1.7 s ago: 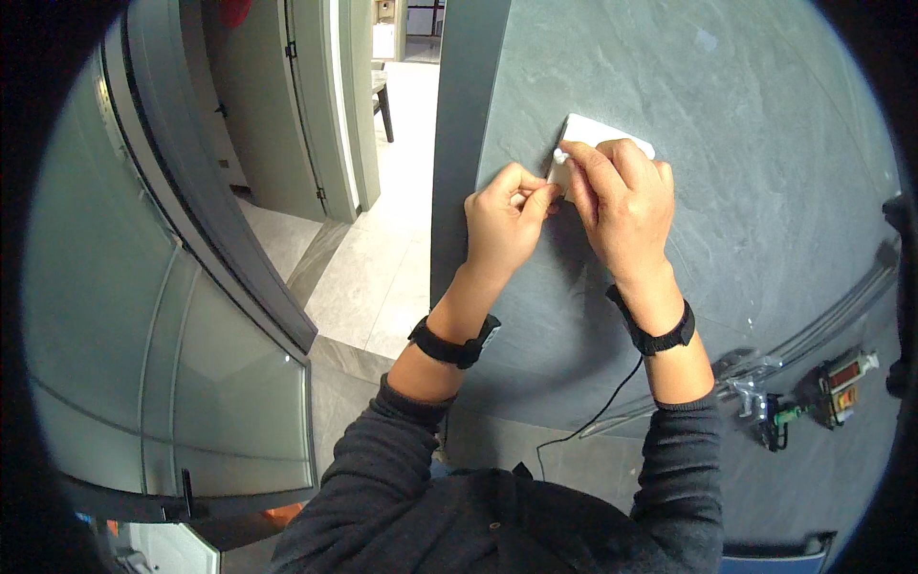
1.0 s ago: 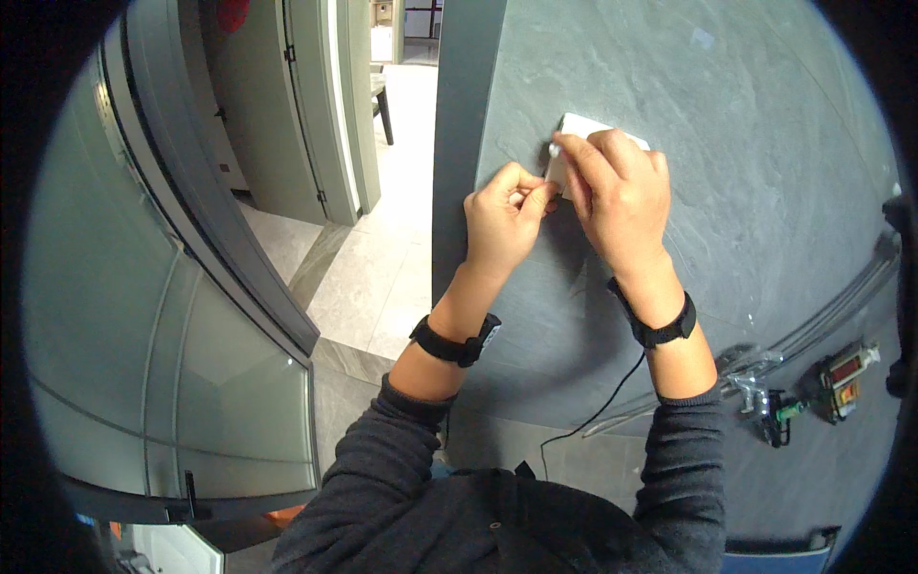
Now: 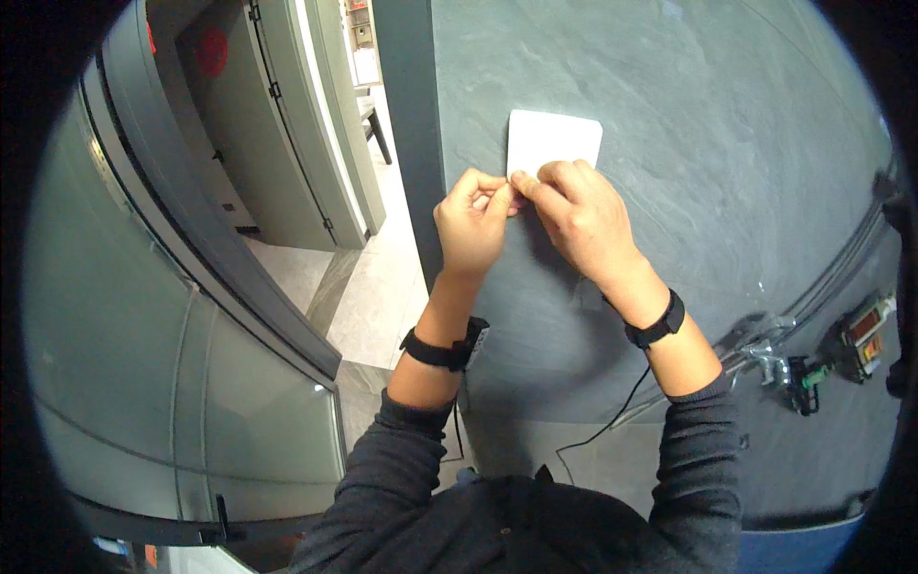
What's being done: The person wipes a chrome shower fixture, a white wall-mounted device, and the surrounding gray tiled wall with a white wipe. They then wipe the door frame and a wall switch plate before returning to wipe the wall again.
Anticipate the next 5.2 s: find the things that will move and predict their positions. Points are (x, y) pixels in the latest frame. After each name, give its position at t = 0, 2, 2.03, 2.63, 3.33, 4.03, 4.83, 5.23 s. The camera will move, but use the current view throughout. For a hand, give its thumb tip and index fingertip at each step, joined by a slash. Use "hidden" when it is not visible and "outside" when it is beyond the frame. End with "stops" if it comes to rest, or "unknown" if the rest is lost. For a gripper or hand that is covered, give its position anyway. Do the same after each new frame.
white cleaning wipe: (521, 192) (564, 256) (561, 253) (586, 254) (555, 164) (554, 162) (567, 149) (594, 146)
left hand: (509, 183)/(506, 188) (538, 258)/(528, 223) (533, 256)/(526, 220) (572, 281)/(577, 265) (529, 194)/(496, 135) (536, 191)/(489, 134) (535, 195)/(490, 139) (519, 230)/(477, 177)
right hand: (532, 196)/(520, 175) (574, 244)/(571, 234) (572, 251)/(568, 240) (581, 253)/(570, 232) (552, 191)/(542, 143) (570, 174)/(540, 151) (583, 167)/(559, 148) (603, 161)/(579, 141)

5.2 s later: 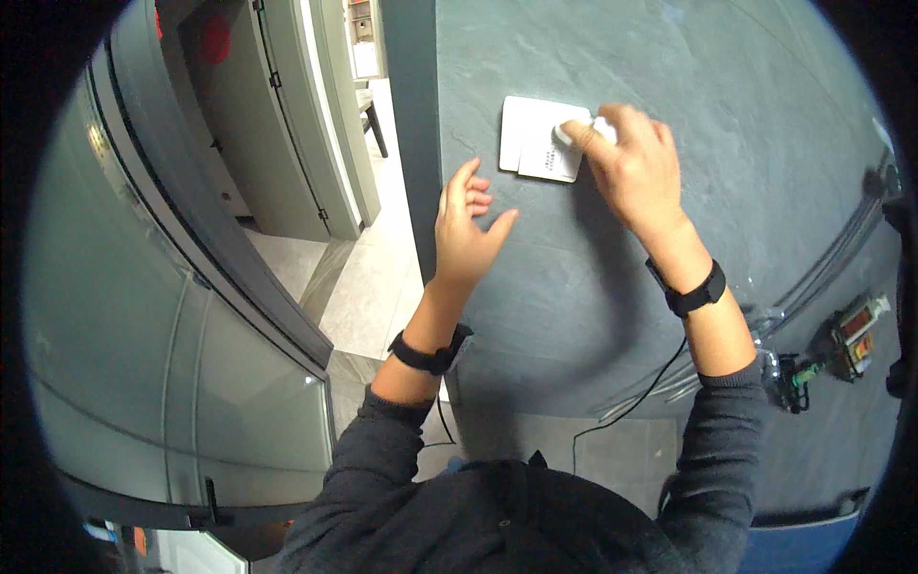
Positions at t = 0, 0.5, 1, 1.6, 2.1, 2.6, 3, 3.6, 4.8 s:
white cleaning wipe: (585, 132) (573, 149) (590, 150) (613, 120) (584, 181) (522, 219) (515, 195) (552, 174) (509, 179)
left hand: (512, 213)/(474, 161) (448, 249)/(404, 207) (442, 274)/(408, 230) (432, 405)/(416, 371) (435, 410)/(427, 379) (441, 415)/(436, 389) (440, 418)/(437, 395) (457, 411)/(456, 389) (442, 407)/(441, 385)
right hand: (593, 147)/(571, 127) (579, 161)/(556, 143) (593, 165)/(573, 142) (603, 143)/(604, 108) (582, 200)/(580, 168) (524, 232)/(524, 201) (528, 190)/(508, 179) (556, 181)/(552, 149) (524, 203)/(511, 164)

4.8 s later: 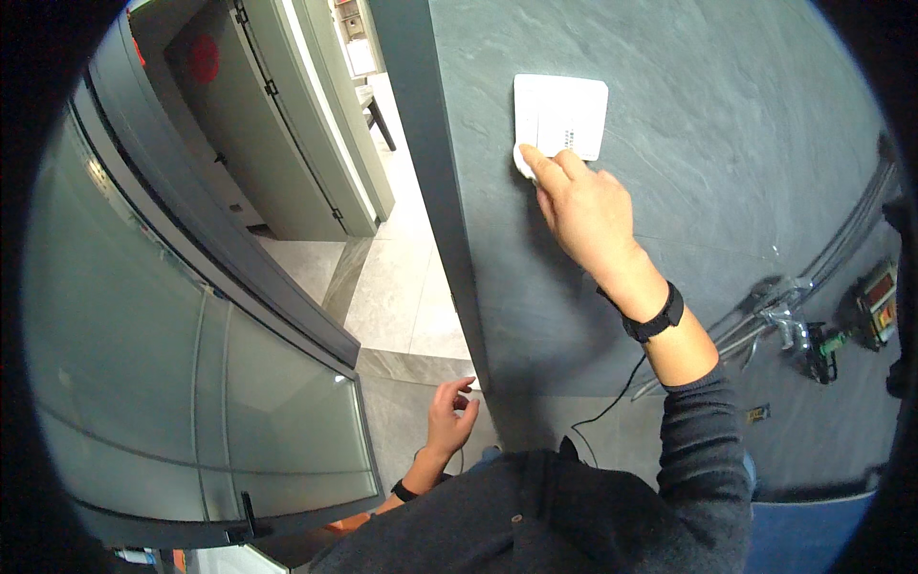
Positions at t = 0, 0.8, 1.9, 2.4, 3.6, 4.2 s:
white cleaning wipe: (525, 162) (549, 164) (549, 110) (541, 176) (563, 155) (546, 138)
right hand: (542, 186)/(526, 147) (562, 194)/(547, 156) (565, 139)/(555, 93) (558, 200)/(543, 157) (580, 177)/(562, 142) (560, 156)/(545, 126)

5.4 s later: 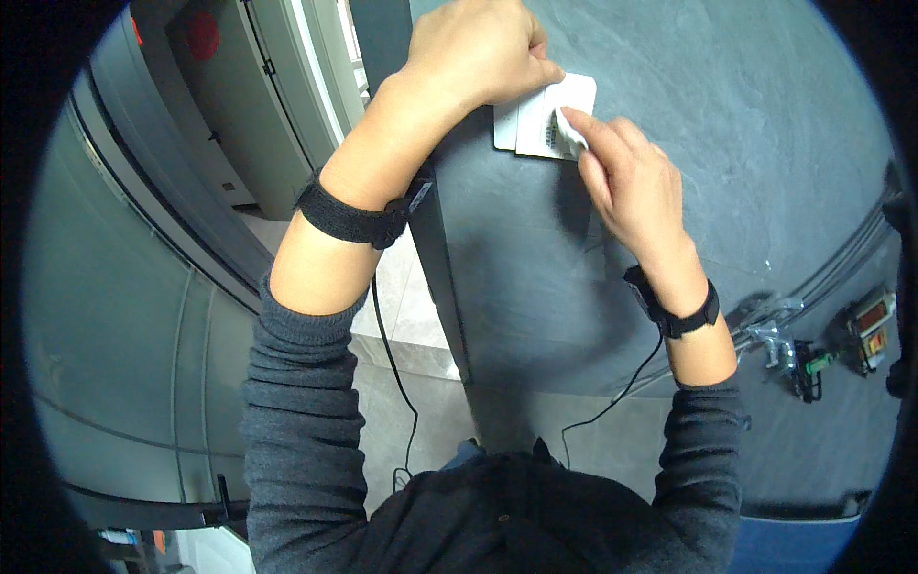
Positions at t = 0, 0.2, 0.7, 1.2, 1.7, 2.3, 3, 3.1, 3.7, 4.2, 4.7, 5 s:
white cleaning wipe: (569, 132) (562, 138) (552, 158) (561, 144) (580, 141) (573, 168) (590, 124) (591, 120) (690, 118) (708, 171) (648, 142) (716, 32)
left hand: (554, 70)/(531, 64) (555, 71)/(531, 64) (552, 67)/(531, 64) (550, 66)/(528, 63) (576, 77)/(526, 63) (582, 76)/(534, 61) (572, 75)/(537, 66) (574, 77)/(538, 65) (627, 425)/(644, 387) (630, 479)/(651, 463) (639, 481)/(672, 442) (667, 420)/(674, 351)
right hand: (582, 152)/(566, 120) (577, 156)/(562, 128) (571, 169)/(555, 141) (572, 173)/(562, 144) (595, 168)/(575, 130) (592, 186)/(566, 155) (584, 153)/(592, 111) (587, 149)/(593, 109) (697, 137)/(695, 116) (701, 191)/(705, 161) (654, 162)/(641, 140) (719, 50)/(720, 26)

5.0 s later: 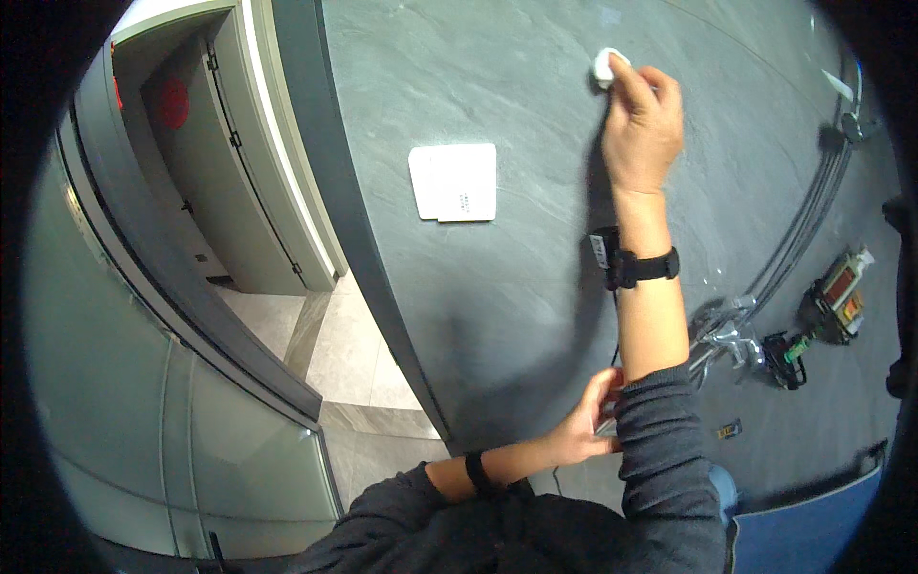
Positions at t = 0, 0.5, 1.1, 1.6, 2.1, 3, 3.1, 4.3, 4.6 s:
white cleaning wipe: (608, 67) (606, 178) (530, 2) outside outside outside outside (418, 143) (609, 152)
left hand: (627, 439)/(623, 374) (638, 480)/(652, 431) (616, 435)/(610, 374) (631, 415)/(620, 334) (623, 395)/(594, 281) (482, 442)/(497, 421) (464, 443)/(475, 423) (483, 471)/(487, 456) (472, 469)/(473, 456)
right hand: (615, 84)/(610, 61) (621, 191)/(607, 175) (541, 27)/(540, 8) outside outside outside outside (444, 140)/(448, 139) (640, 158)/(616, 152)

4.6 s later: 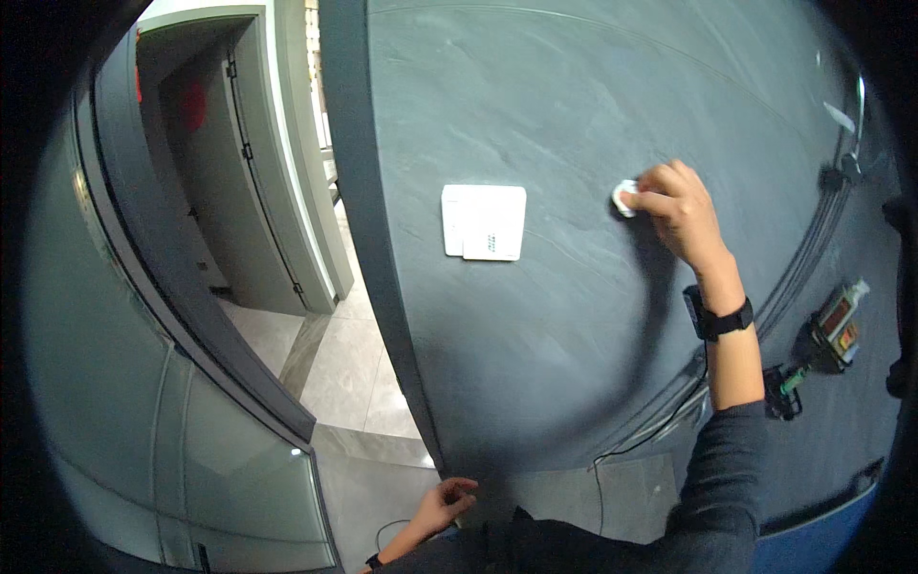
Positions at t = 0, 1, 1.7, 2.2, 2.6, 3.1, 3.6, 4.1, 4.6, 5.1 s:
white cleaning wipe: (625, 198) (556, 280) (577, 261) (538, 255) (459, 272) (425, 319) (632, 317) (688, 325) (623, 323) (427, 297)
left hand: (474, 499)/(475, 486) (475, 505)/(475, 491) (477, 503)/(478, 489) (466, 504)/(466, 489) (457, 504)/(460, 489) (436, 494)/(441, 482) (404, 440)/(404, 428) (445, 454)/(446, 441) (410, 480)/(408, 467) (411, 491)/(411, 478)
right hand: (653, 204)/(632, 199) (570, 288)/(555, 271) (598, 276)/(586, 256) (544, 274)/(541, 252) (456, 308)/(460, 271) (439, 336)/(422, 314) (632, 337)/(634, 315) (681, 335)/(692, 328) (618, 326)/(625, 324) (431, 302)/(433, 295)

